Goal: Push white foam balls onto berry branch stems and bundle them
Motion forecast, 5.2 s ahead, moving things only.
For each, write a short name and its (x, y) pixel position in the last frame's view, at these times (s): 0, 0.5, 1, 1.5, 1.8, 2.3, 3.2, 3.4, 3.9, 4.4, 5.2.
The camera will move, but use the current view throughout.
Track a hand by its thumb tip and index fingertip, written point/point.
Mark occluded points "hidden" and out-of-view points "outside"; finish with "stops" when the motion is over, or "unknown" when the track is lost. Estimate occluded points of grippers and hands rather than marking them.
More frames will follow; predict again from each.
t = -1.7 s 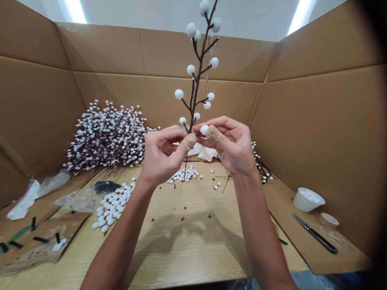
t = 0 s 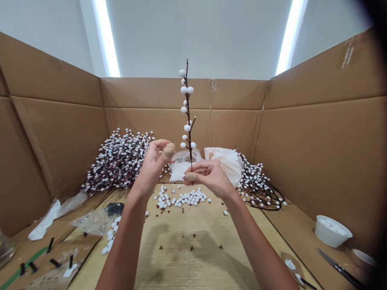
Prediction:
brown branch with white berries: (189, 117) (166, 129) (171, 134) (171, 141) (173, 140) (179, 138) (200, 147) (203, 149) (204, 153) stops
white foam ball: hidden hidden hidden hidden hidden hidden (215, 155) (217, 156) (212, 160) (209, 162) (205, 163)
left hand: (176, 149)/(175, 144) (168, 152)/(170, 150) (177, 155)/(176, 157) (177, 154)/(176, 159) (179, 155)/(176, 159) (183, 158)/(182, 162) (204, 165)/(200, 169) (206, 166)/(200, 170) (210, 171)/(205, 171) stops
right hand: (184, 178)/(185, 176) (168, 203)/(167, 198) (173, 201)/(163, 191) (198, 166)/(196, 167) (181, 188)/(180, 186) (184, 204)/(181, 201) (219, 157)/(214, 149) (222, 156)/(215, 153) (217, 162)/(211, 157) (214, 163)/(208, 158) (208, 163)/(204, 159)

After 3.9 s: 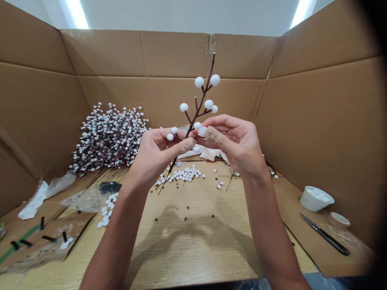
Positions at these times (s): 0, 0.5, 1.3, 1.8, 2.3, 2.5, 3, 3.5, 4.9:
brown branch with white berries: (193, 122) (195, 122) (193, 123) (171, 116) (164, 118) (161, 123) (140, 139) (142, 131) (164, 151)
white foam ball: (203, 131) (199, 134) (194, 136) (180, 117) hidden hidden hidden hidden hidden
left hand: (200, 145)/(193, 145) (200, 147)/(192, 145) (200, 143)/(192, 145) (180, 129)/(178, 130) (152, 126)/(166, 122) (125, 119)/(147, 113) (136, 113)/(135, 113) (146, 116)/(145, 117) (170, 129)/(170, 129)
right hand: (208, 133)/(202, 128) (204, 134)/(198, 130) (197, 136)/(194, 131) (185, 173)/(173, 156) (156, 187)/(158, 184) (156, 189)/(157, 187) (156, 197)/(156, 198) (176, 178)/(173, 181) (195, 132)/(197, 127)

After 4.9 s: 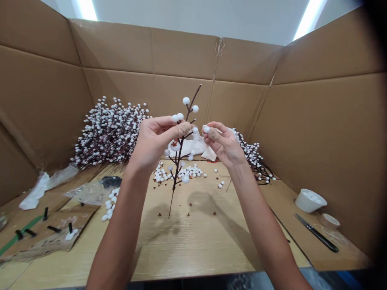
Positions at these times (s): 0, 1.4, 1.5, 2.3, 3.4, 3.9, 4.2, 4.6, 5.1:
brown branch with white berries: (181, 147) (198, 151) (198, 152) (195, 151) (188, 162) (175, 161) (176, 156) (171, 162) (182, 173)
white foam ball: (206, 129) (215, 128) (215, 130) (209, 132) hidden hidden hidden hidden hidden
white foam ball: hidden hidden hidden hidden hidden hidden hidden (191, 161) (209, 125)
left hand: (189, 126)/(188, 126) (216, 138)/(209, 140) (218, 140)/(210, 141) (216, 139)/(206, 141) (196, 124)/(192, 123) (185, 121)/(185, 119) (183, 120)/(182, 120) (180, 120)/(178, 119) (197, 135)/(197, 136)
right hand: (209, 131)/(208, 126) (219, 124)/(215, 129) (219, 125)/(214, 130) (212, 129)/(209, 133) (192, 139)/(192, 141) (188, 163)/(188, 165) (191, 180)/(189, 178) (191, 162)/(187, 160) (211, 128)/(205, 119)

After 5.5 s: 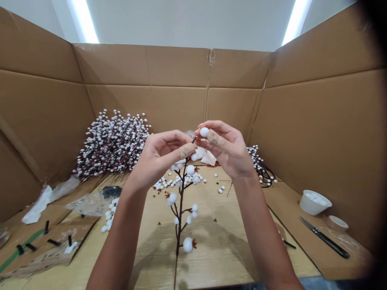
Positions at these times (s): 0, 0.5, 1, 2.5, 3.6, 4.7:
brown branch with white berries: (182, 196) (187, 196) (187, 186) (161, 172) hidden hidden
white foam ball: (204, 132) (202, 136) (196, 138) (149, 120) hidden hidden
left hand: (198, 149)/(198, 149) (201, 152)/(201, 152) (198, 148)/(195, 152) (151, 128)/(151, 132) (61, 142)/(60, 151) (79, 128)/(78, 144)
right hand: (207, 135)/(201, 128) (203, 140)/(201, 132) (196, 140)/(194, 134) (173, 225)/(177, 225) (45, 195)/(58, 158) (110, 110)/(126, 116)

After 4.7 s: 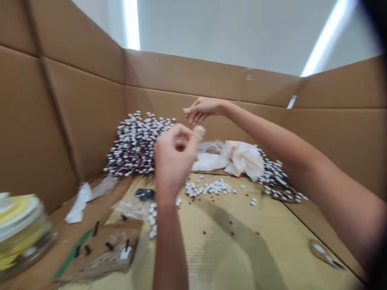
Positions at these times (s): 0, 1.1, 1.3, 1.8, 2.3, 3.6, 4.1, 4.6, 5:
brown branch with few white berries: hidden (289, 170) (294, 169) (277, 162) (256, 172) hidden hidden hidden hidden
clear plastic bag of foam balls: (209, 157) (209, 157) (209, 157) (209, 157) (209, 157) (207, 155) (206, 137) (209, 123) (205, 116)
left hand: (205, 130)/(198, 144) (278, 151)/(268, 157) (280, 153)/(269, 160) (279, 205)/(272, 207) (261, 210)/(258, 222) (215, 162)/(212, 161) (211, 130)/(211, 128) (213, 119)/(211, 118) (205, 113)/(203, 113)
right hand: (182, 113)/(190, 119) (282, 173)/(287, 176) (291, 178)/(291, 180) (270, 187)/(266, 187) (258, 192)/(256, 194) (261, 157)/(258, 157) (226, 167)/(227, 168) (212, 157)/(211, 155) (212, 155)/(212, 153)

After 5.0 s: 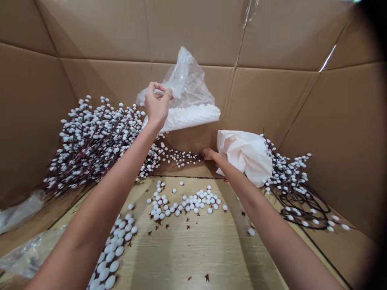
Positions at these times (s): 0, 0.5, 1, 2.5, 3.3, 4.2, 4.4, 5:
clear plastic bag of foam balls: (183, 97) (175, 97) (161, 77) (131, 67) (125, 97) (195, 122) (192, 138) (185, 154)
bunch of white berry branches: (183, 157) (184, 151) (195, 132) (189, 144) (252, 39) (307, 48) (294, 64) (236, 135)
left hand: (170, 90)/(165, 90) (160, 89)/(154, 90) (133, 62)/(123, 70) (91, 57)/(79, 57) (88, 85)/(76, 84) (191, 121)/(184, 121) (190, 134)/(186, 132) (195, 154)/(192, 142)
right hand: (198, 152)/(198, 149) (202, 155)/(203, 154) (204, 150)/(205, 149) (207, 155)/(207, 155) (230, 123)/(226, 120) (261, 142)/(253, 138) (258, 147)/(251, 143) (242, 185)/(238, 179)

